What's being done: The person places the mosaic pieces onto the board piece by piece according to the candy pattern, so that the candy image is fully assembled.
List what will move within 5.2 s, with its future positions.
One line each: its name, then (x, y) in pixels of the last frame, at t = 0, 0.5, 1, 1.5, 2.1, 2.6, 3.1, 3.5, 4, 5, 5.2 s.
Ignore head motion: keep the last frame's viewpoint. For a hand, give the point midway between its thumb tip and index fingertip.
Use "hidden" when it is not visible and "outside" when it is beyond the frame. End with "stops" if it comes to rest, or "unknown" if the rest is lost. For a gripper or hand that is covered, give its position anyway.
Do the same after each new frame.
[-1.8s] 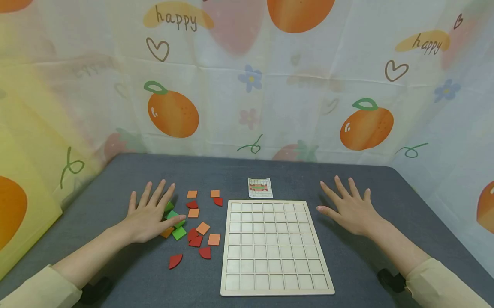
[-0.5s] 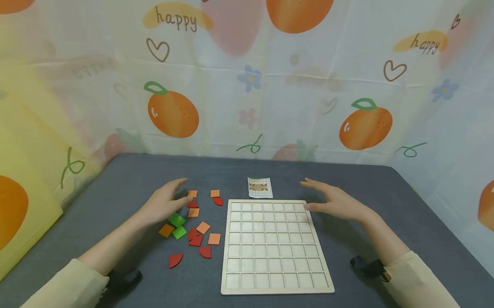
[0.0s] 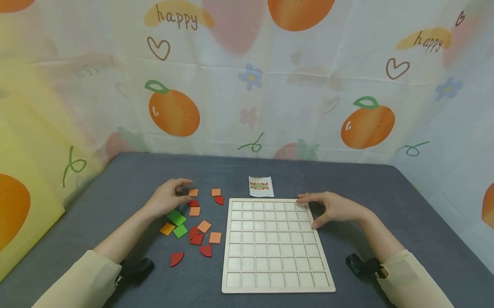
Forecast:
red quarter-circle tile: (219, 200) (219, 200) (220, 200) (222, 199) (220, 201) (224, 198) (238, 214) (237, 220) (236, 225) stops
left hand: (190, 189) (214, 194) (222, 195) (219, 198) (216, 201) (221, 196) (234, 208) (233, 216) (233, 220) stops

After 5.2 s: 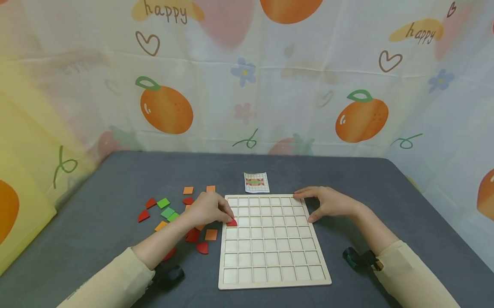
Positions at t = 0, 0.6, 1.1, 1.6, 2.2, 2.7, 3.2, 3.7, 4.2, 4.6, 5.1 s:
orange square tile: (188, 190) (188, 190) (188, 190) (188, 190) (188, 191) (186, 192) (185, 191) (192, 191) (213, 199) (229, 217) (232, 232)
left hand: (228, 219) (223, 211) (195, 188) (186, 187) (186, 191) (184, 191) (183, 190) (191, 188) (209, 197) (224, 214) (227, 228)

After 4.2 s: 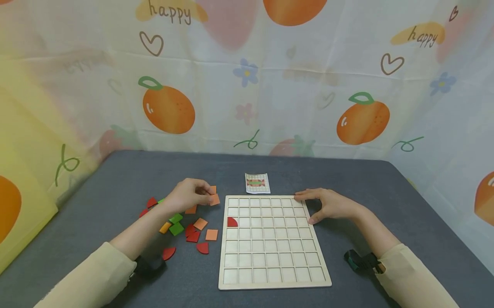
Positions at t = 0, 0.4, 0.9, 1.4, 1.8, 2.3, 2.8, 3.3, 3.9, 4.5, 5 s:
orange square tile: (214, 199) (230, 217) (233, 232) stops
left hand: (210, 197) (225, 214) (228, 228) (228, 230) (228, 230) (228, 228) (219, 210) (198, 193) (189, 193) (189, 199) (189, 199)

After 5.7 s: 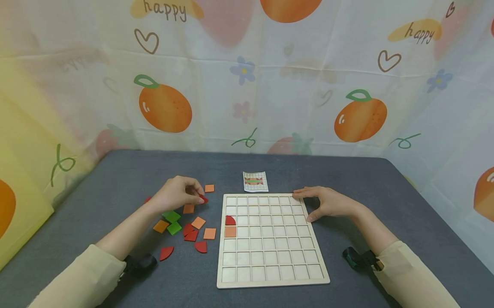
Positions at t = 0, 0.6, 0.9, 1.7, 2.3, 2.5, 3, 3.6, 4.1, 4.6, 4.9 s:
red quarter-circle tile: (203, 199) (225, 223) (231, 233) (233, 239) (232, 241) (232, 244) stops
left hand: (199, 200) (220, 222) (225, 232) (228, 238) (230, 238) (232, 238) (232, 237) (234, 241) (231, 242) (221, 212) (199, 189)

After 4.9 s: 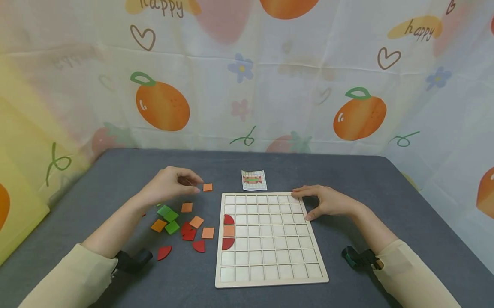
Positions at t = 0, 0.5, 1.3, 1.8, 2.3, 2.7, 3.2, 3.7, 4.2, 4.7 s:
red quarter-circle tile: (147, 201) (147, 201) (147, 201) (148, 199) (148, 197) (150, 193) (168, 187) (207, 202) (232, 225) (242, 239)
left hand: (196, 188) (170, 180) (149, 196) (148, 198) (149, 198) (150, 195) (166, 190) (204, 201) (228, 223) (238, 238)

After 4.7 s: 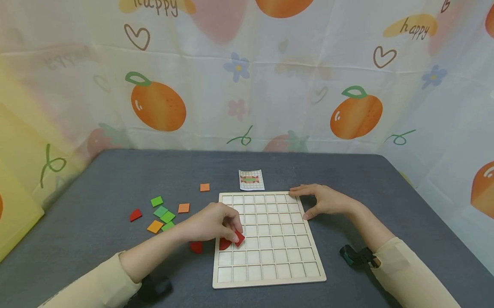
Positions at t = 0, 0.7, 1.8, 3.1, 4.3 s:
left hand: (235, 238) (235, 242) (236, 236) (166, 187) (135, 213)

